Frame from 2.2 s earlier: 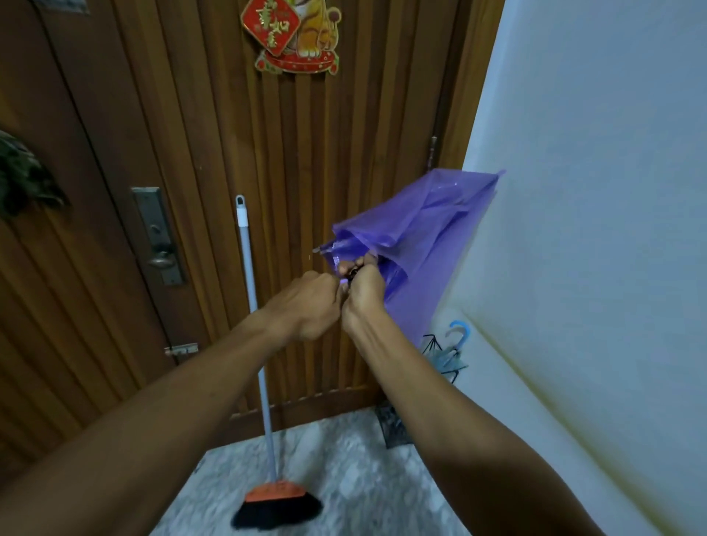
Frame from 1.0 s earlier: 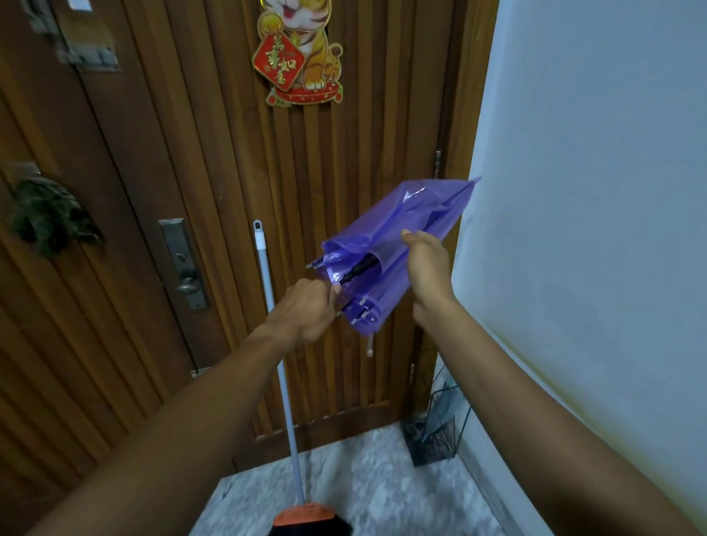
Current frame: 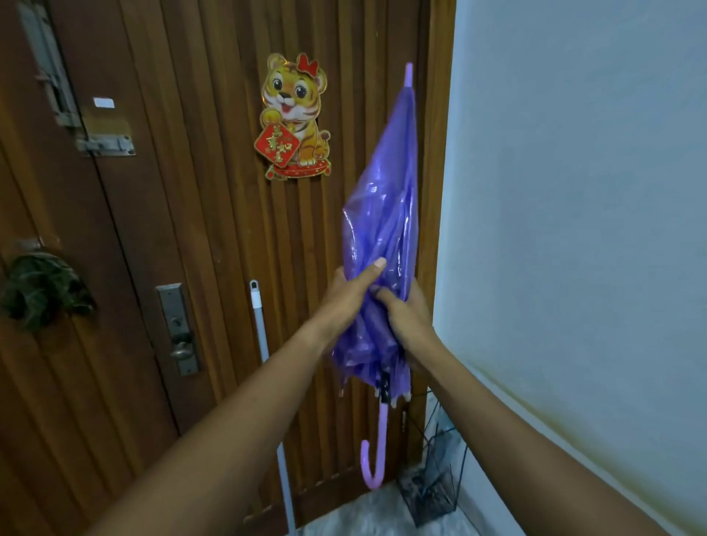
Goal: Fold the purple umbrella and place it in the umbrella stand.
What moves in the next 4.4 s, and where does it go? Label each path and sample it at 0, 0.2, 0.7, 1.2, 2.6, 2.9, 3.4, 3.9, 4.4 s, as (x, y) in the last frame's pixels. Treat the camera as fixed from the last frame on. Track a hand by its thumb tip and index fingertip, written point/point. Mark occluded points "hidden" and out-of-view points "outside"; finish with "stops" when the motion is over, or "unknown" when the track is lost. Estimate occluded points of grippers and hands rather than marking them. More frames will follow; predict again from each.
purple umbrella: (383, 265) (374, 263) (409, 258) (399, 280) (409, 288) (414, 284) (411, 290) (396, 291) (388, 292)
left hand: (385, 262)/(375, 264) (392, 283)/(395, 286) (423, 274)/(406, 282) (441, 284)/(427, 265) (416, 281)/(417, 282) (416, 279)/(428, 281) (429, 282)/(424, 269) (414, 283)/(409, 274) (402, 280)/(402, 278)
right hand: (373, 287)/(382, 269) (370, 313)/(388, 289) (425, 305)/(430, 272) (443, 284)/(436, 255) (431, 228)/(429, 227) (417, 241)/(415, 237) (407, 242)/(423, 213) (421, 236)/(423, 242) (418, 246)/(433, 258)

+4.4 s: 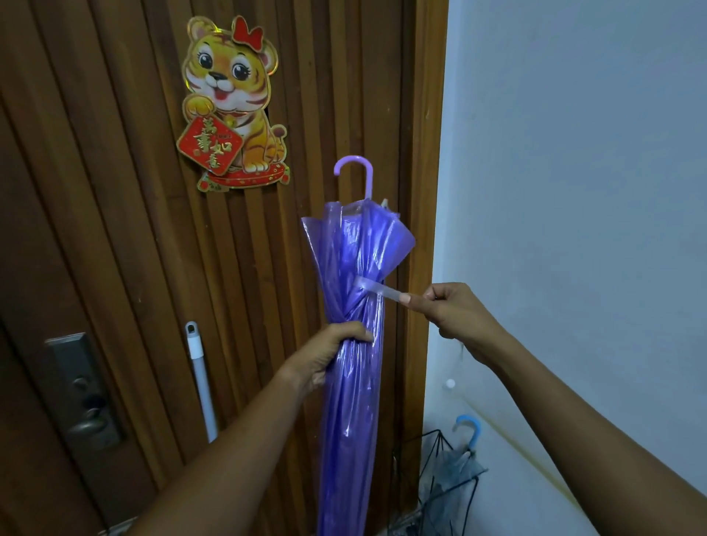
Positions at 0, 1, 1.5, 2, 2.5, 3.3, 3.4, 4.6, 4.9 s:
purple umbrella: (353, 365) (389, 331) (386, 329) (404, 331) (380, 343) (396, 340) (398, 346) (406, 330) (388, 329)
left hand: (375, 346)/(376, 340) (417, 330)/(401, 293) (401, 322)/(401, 300) (404, 321)/(425, 296) (396, 329)/(394, 315) (407, 325)/(407, 306) (425, 339)/(403, 300) (432, 328)/(417, 301) (405, 332)/(402, 311)
right hand: (399, 294)/(420, 310) (387, 284)/(412, 266) (419, 272)/(440, 289) (416, 278)/(422, 269) (399, 285)/(430, 297) (410, 276)/(421, 291) (403, 284)/(413, 295) (417, 277)/(433, 287) (404, 284)/(404, 292)

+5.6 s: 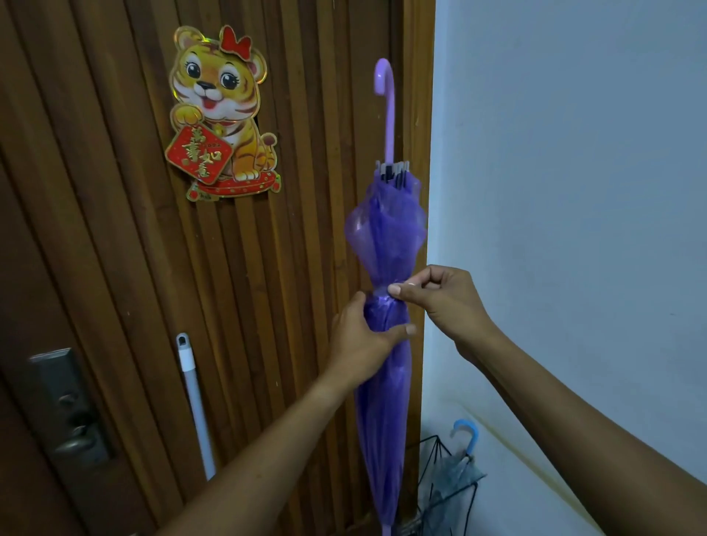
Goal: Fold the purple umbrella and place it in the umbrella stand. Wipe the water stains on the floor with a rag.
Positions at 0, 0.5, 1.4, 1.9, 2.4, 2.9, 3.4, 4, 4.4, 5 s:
purple umbrella: (384, 332) (382, 335) (359, 338) (339, 333) (320, 339) (323, 356) (376, 369) (425, 405) (424, 454) (424, 451)
left hand: (416, 329)/(393, 298) (393, 314)/(383, 274) (358, 295)/(377, 291) (346, 293)/(371, 293) (329, 296)/(352, 301) (336, 314)/(352, 316) (378, 347)/(383, 347) (422, 387)/(421, 391) (425, 437)/(423, 441) (418, 434)/(416, 432)
right hand: (394, 286)/(403, 291) (394, 286)/(392, 286) (377, 295)/(373, 296) (360, 293)/(364, 295) (341, 305)/(347, 305) (346, 322)/(354, 320) (383, 328)/(394, 314) (430, 400)/(434, 395) (429, 443)/(430, 443) (425, 439)/(437, 433)

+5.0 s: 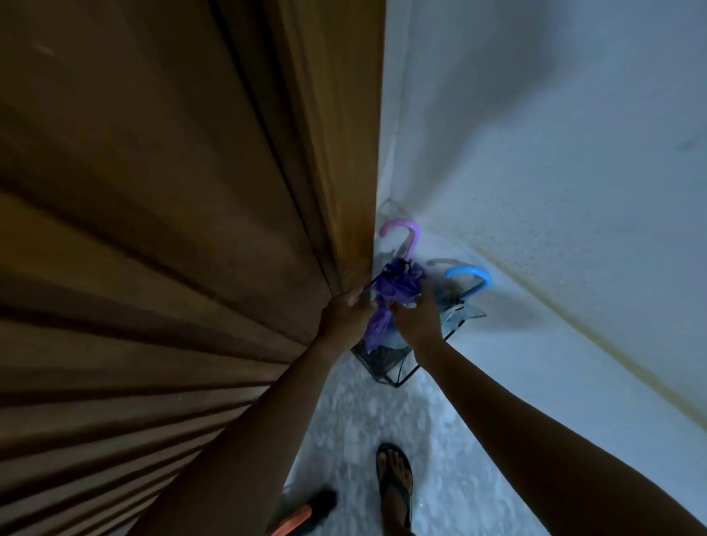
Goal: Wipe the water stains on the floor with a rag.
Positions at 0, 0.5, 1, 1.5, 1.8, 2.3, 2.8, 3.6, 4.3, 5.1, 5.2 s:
purple umbrella: (386, 306) (372, 337) stops
green plaid rag: hidden hidden hidden hidden hidden hidden outside (427, 444) (424, 388) (358, 417) (355, 402)
left hand: (377, 304)/(370, 289) outside unknown
right hand: (390, 302)/(406, 279) outside unknown

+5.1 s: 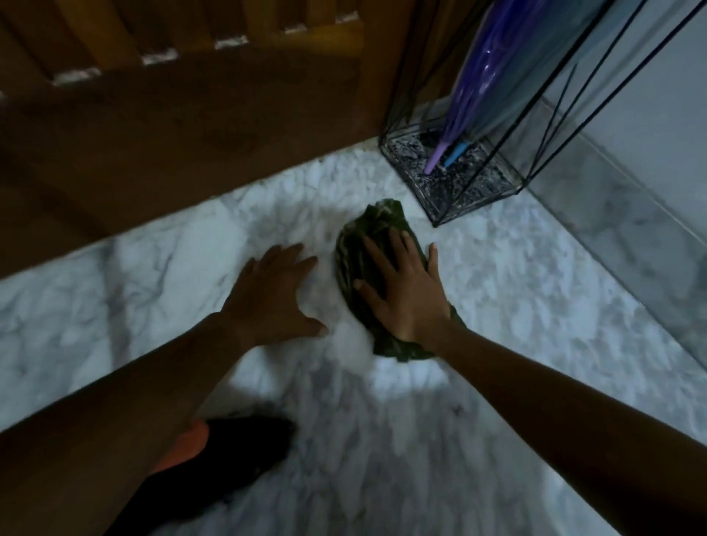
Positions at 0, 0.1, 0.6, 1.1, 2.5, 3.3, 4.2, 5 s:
green plaid rag: (384, 276) (384, 250) (324, 217) (412, 324) (323, 296) (371, 225) (521, 266) (519, 362)
left hand: (330, 329)/(315, 250) (328, 336)/(305, 251) (326, 341)/(282, 238) (333, 342)/(306, 268) (307, 381)/(274, 263) (344, 362)/(312, 257) (446, 371)/(446, 274) (447, 364)/(448, 277)
right hand: (362, 281)/(367, 239) (356, 248)/(369, 212) (301, 220)/(311, 184) (394, 339)/(390, 291) (295, 304)/(297, 260) (348, 223)/(363, 189) (507, 258)/(518, 229) (501, 348)/(519, 310)

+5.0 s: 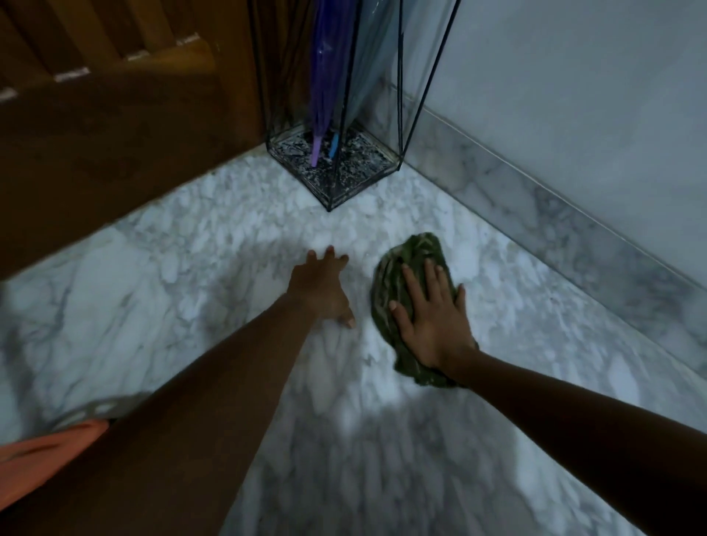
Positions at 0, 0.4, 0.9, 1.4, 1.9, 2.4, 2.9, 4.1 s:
green plaid rag: (415, 307) (318, 302) (271, 243) hidden hidden hidden hidden hidden
left hand: (354, 324)/(345, 250) (273, 324)/(265, 256) (247, 249)/(236, 225) unknown
right hand: (397, 299)/(409, 264) (293, 311)/(297, 271) (284, 200)/(258, 207) unknown

